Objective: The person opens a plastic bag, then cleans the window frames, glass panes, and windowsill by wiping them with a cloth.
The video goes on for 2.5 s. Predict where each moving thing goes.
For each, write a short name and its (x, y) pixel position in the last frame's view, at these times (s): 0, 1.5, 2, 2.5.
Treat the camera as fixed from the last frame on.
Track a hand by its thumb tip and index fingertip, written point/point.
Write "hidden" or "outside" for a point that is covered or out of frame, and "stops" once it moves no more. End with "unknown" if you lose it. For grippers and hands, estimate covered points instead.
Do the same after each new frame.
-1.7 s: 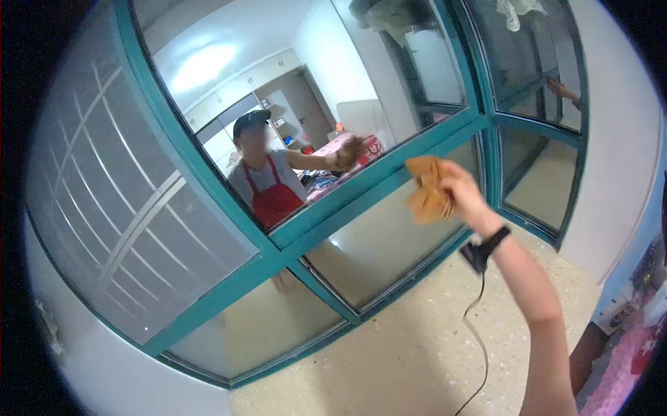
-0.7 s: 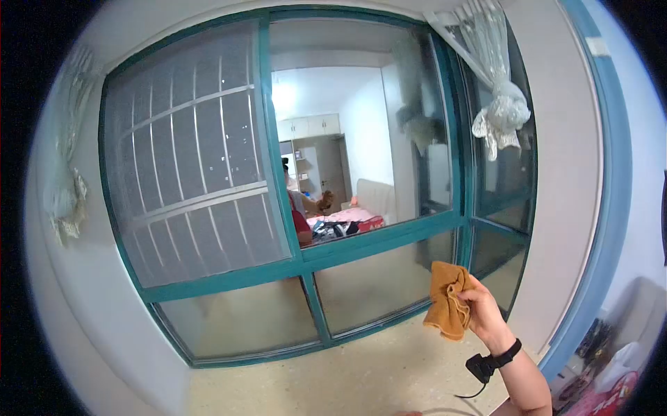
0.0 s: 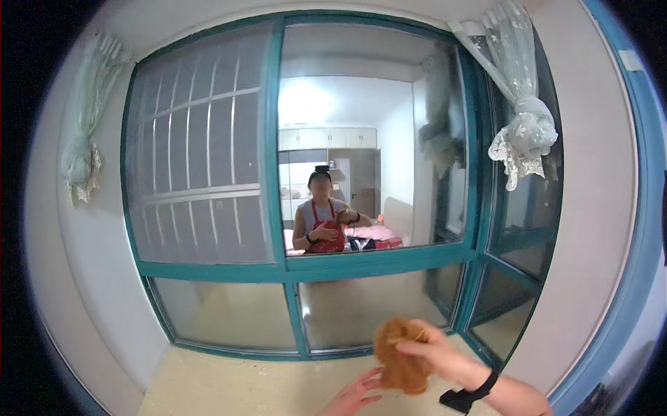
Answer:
orange-brown cleaning cloth: (402, 356) hidden hidden (460, 236)

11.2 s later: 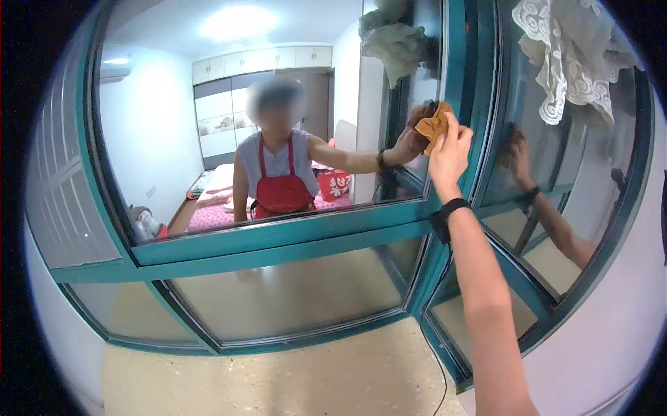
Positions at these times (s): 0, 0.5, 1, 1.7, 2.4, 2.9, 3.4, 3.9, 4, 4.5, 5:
orange-brown cleaning cloth: hidden hidden (430, 134) (257, 219) (144, 247) (294, 225) (98, 144) (127, 251) (130, 252) (328, 219) (157, 44)

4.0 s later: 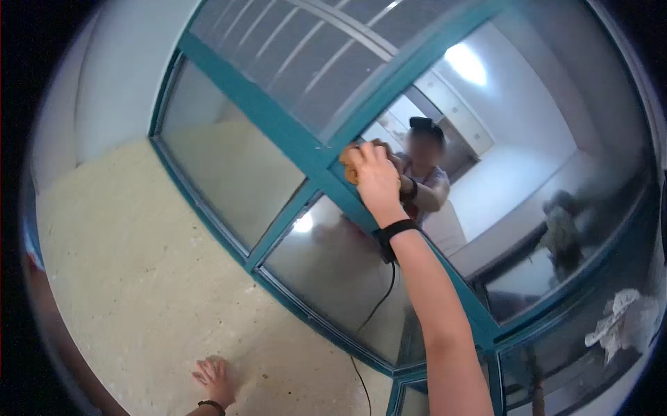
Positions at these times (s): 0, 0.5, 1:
orange-brown cleaning cloth: (356, 163) (476, 296) (543, 126)
right hand: (363, 168)/(359, 156) (479, 303)/(475, 286) (539, 129)/(541, 115)

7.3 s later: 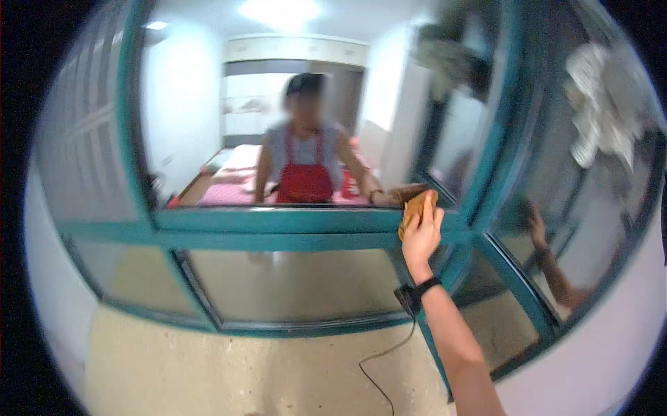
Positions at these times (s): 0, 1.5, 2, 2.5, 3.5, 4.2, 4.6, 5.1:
orange-brown cleaning cloth: hidden hidden hidden (348, 308) outside outside hidden hidden

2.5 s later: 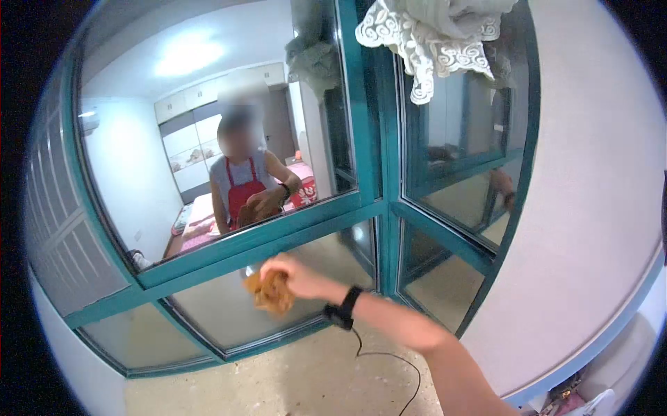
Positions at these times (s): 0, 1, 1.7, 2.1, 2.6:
orange-brown cleaning cloth: (270, 290) outside outside outside hidden
left hand: outside/(295, 411) outside outside outside unknown
right hand: (274, 298)/(260, 295) outside outside outside unknown

